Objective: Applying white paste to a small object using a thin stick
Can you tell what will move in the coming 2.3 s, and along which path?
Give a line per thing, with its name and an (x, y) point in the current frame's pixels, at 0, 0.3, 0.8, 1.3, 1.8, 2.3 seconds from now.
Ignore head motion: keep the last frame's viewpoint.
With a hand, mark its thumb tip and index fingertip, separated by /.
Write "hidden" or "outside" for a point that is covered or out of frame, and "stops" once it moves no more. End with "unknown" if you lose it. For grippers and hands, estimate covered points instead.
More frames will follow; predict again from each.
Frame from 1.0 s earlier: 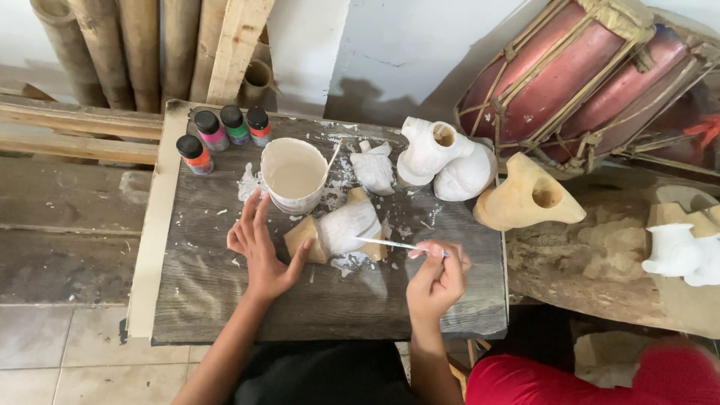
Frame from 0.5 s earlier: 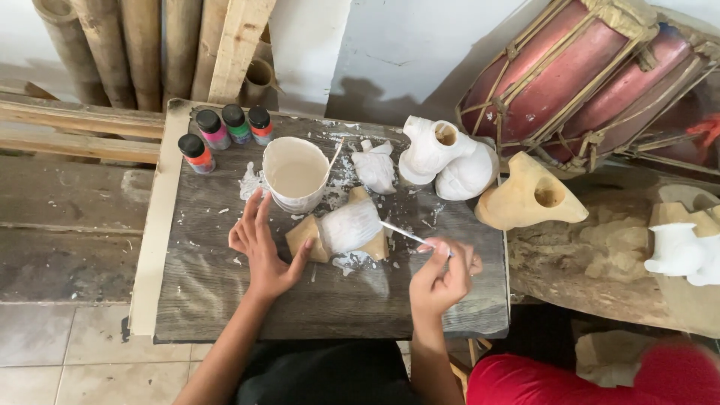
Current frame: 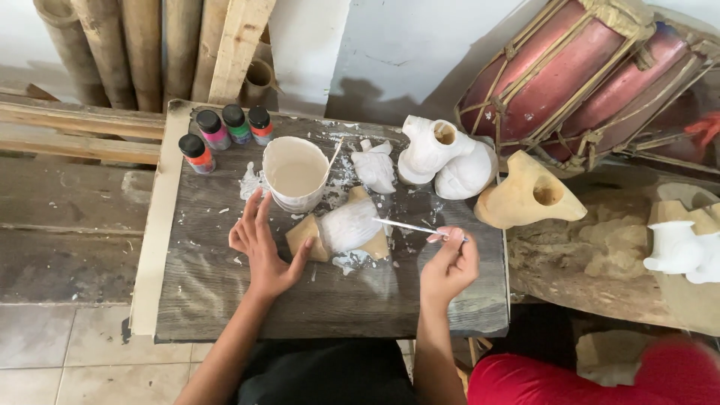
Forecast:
thin white stick: (416, 228) (409, 234) (416, 223) (371, 239) (405, 214) (363, 233)
right hand: (461, 232)/(436, 235) (441, 238)/(420, 241) (453, 225)/(431, 229) (398, 248)/(384, 250) (433, 215)/(417, 219) (391, 238)/(379, 248)

